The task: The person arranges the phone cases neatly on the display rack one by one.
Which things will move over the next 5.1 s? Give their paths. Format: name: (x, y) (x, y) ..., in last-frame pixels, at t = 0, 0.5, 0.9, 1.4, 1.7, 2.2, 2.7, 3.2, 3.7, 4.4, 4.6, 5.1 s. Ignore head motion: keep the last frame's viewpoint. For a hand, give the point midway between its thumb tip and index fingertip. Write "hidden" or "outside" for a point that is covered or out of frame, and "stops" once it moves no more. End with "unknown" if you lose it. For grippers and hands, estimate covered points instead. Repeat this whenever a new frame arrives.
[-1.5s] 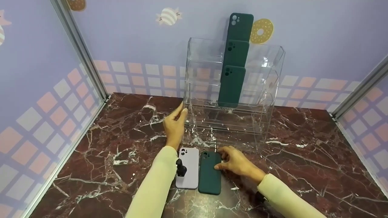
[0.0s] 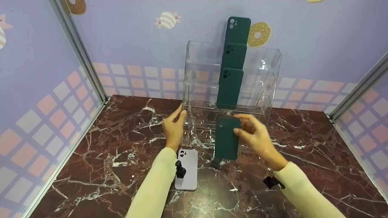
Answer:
dark green phone case: (227, 138) (230, 112) (230, 103) (228, 108) stops
right hand: (232, 122) (238, 99) (238, 91) (235, 97) (235, 97) (234, 96) (235, 95) (235, 94) (234, 93) (232, 114) (228, 122) (209, 140)

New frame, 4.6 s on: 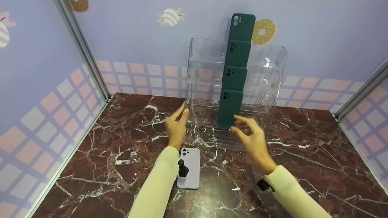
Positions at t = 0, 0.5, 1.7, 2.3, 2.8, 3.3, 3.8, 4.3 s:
lavender phone case: (189, 168) (189, 168) (189, 168) (193, 174) (209, 165) (225, 135) (229, 121) (226, 128)
right hand: (231, 121) (212, 139) (192, 152) (198, 159) (211, 148) (231, 119) (234, 110) (230, 114)

